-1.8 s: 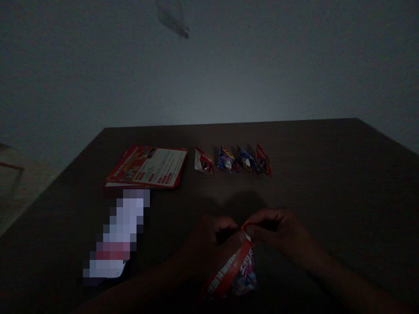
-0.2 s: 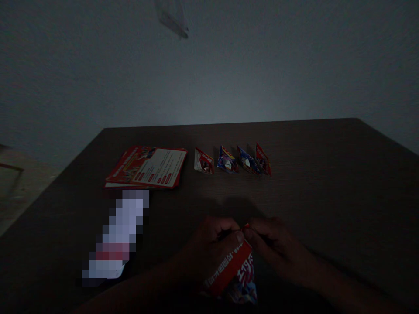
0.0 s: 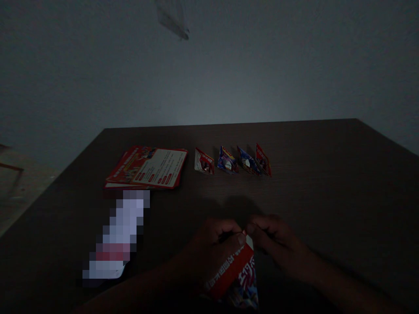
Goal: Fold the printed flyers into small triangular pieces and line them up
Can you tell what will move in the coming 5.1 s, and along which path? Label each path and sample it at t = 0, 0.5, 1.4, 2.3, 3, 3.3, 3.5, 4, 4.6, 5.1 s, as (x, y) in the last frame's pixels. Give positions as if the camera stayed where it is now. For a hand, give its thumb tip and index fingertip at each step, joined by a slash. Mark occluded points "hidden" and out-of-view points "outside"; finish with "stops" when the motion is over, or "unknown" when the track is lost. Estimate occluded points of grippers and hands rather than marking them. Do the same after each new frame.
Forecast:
folded red printed flyer: (236, 275) (234, 268) (237, 272) (235, 261) (235, 263) (235, 261) (236, 263) (235, 258) (233, 232) (235, 223)
left hand: (244, 237)/(237, 253) (242, 234)/(237, 248) (242, 234)/(239, 249) (238, 228)/(239, 242) (239, 230)/(238, 244) (238, 228)/(239, 242) (239, 230)/(240, 244) (237, 221)/(238, 236) (225, 204)/(232, 216) (234, 218)/(239, 213)
right hand: (248, 227)/(263, 248) (245, 236)/(251, 257) (245, 231)/(246, 235) (243, 237)/(243, 235) (245, 232)/(245, 234) (242, 238)/(245, 238) (244, 230)/(243, 232) (245, 228)/(238, 227) (246, 225)/(243, 228) (248, 216)/(244, 217)

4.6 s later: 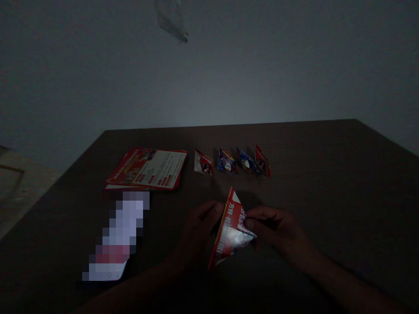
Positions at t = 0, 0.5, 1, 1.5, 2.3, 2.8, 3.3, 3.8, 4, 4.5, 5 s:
folded red printed flyer: (232, 231) (235, 222) (238, 225) (239, 231) (243, 231) (244, 231) (250, 231) (258, 227) (263, 230) (265, 234) (264, 234)
left hand: (225, 204)/(231, 216) (234, 218)/(238, 213) (233, 221)/(240, 217) (238, 230)/(243, 218) (246, 234)/(244, 215) (247, 233)/(244, 215) (247, 238)/(246, 218) (240, 236)/(244, 211) (246, 244)/(248, 214) (250, 251)/(253, 218) (253, 251)/(254, 221)
right hand: (245, 224)/(242, 227) (247, 216)/(243, 216) (248, 215)/(244, 213) (247, 217)/(242, 217) (244, 245)/(240, 212) (247, 244)/(239, 208) (249, 231)/(238, 208) (246, 233)/(241, 223) (249, 237)/(244, 219) (250, 238)/(244, 214) (249, 236)/(247, 202)

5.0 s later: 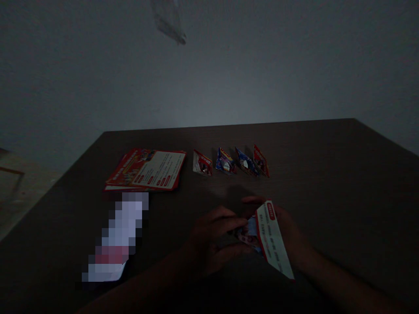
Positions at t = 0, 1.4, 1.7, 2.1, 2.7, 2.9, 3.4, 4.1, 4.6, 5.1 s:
folded red printed flyer: (263, 236) (254, 225) (248, 214) (244, 210) (241, 210) (240, 210) (239, 213) (236, 220) (233, 223) (230, 224)
left hand: (252, 254)/(252, 223) (239, 232)/(242, 222) (232, 219)/(235, 216) (228, 213)/(229, 212) (226, 211)/(227, 213) (227, 211)/(228, 216) (228, 211)/(226, 219) (225, 210)/(223, 215) (236, 223)/(235, 216) (237, 228)/(236, 226)
right hand: (248, 238)/(246, 203) (255, 220)/(252, 200) (275, 208)/(257, 199) (271, 219)/(259, 198) (264, 210)/(257, 204) (264, 209)/(258, 206) (260, 209)/(256, 217) (253, 223)/(250, 209) (256, 228)/(261, 215) (253, 228)/(257, 217)

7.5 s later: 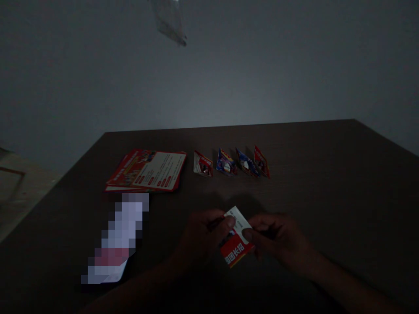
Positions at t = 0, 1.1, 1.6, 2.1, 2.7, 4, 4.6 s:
folded red printed flyer: (235, 237) (241, 258) (240, 256) (237, 253) (236, 252) (237, 237) (238, 233)
left hand: (234, 219)/(234, 232) (238, 230)/(231, 245) (237, 230)/(234, 239) (231, 223)/(227, 241) (231, 220)/(220, 239) (229, 221)/(226, 240) (231, 224)/(232, 238)
right hand: (243, 234)/(241, 240) (243, 237)/(237, 247) (243, 238)/(238, 248) (241, 234)/(239, 247) (241, 234)/(238, 245) (246, 225)/(241, 230) (249, 225)/(241, 225)

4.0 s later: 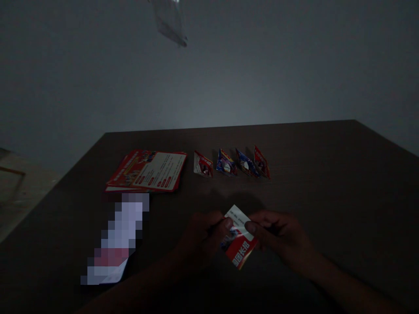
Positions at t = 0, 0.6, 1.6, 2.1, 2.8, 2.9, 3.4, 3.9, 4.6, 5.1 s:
folded red printed flyer: (238, 237) (239, 234) (235, 231) (236, 229) (237, 229) (237, 229) (238, 225) (236, 224) (239, 226) (232, 219)
left hand: (229, 221)/(226, 240) (231, 224)/(232, 239) (235, 227)/(239, 234) (235, 226)/(241, 236) (235, 225)/(235, 242) (235, 226)/(237, 239) (236, 229)/(236, 235) (243, 240)/(240, 246) (246, 241)/(244, 254) (240, 240)/(236, 239)
right hand: (246, 226)/(241, 230) (249, 225)/(241, 226) (249, 229)/(246, 232) (249, 227)/(246, 230) (248, 230)/(254, 240) (249, 229)/(253, 238) (250, 227)/(253, 234) (249, 225)/(252, 234) (248, 232)/(247, 237) (244, 235)/(242, 248)

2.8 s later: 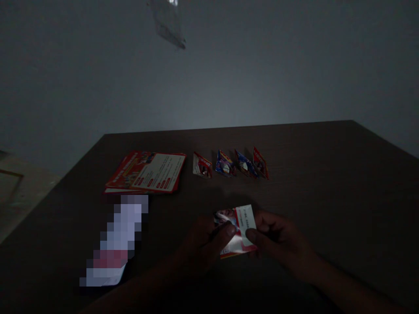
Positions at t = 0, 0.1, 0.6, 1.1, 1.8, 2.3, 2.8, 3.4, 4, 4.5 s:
folded red printed flyer: (236, 231) (235, 230) (236, 227) (235, 226) (238, 228) (231, 221) (234, 216) (239, 216) (245, 217) (251, 219)
left hand: (234, 227)/(233, 243) (234, 228)/(236, 241) (235, 231)/(234, 237) (242, 242)/(238, 248) (244, 243)/(242, 255) (239, 242)/(235, 241) (241, 236)/(236, 246) (241, 237)/(241, 236) (238, 236)/(235, 241) (243, 242)/(236, 251)
right hand: (247, 232)/(253, 242) (247, 231)/(252, 240) (249, 229)/(251, 236) (248, 227)/(251, 236) (246, 234)/(246, 239) (242, 237)/(241, 250) (246, 230)/(247, 246) (242, 238)/(238, 243) (242, 239)/(244, 245) (242, 246)/(242, 251)

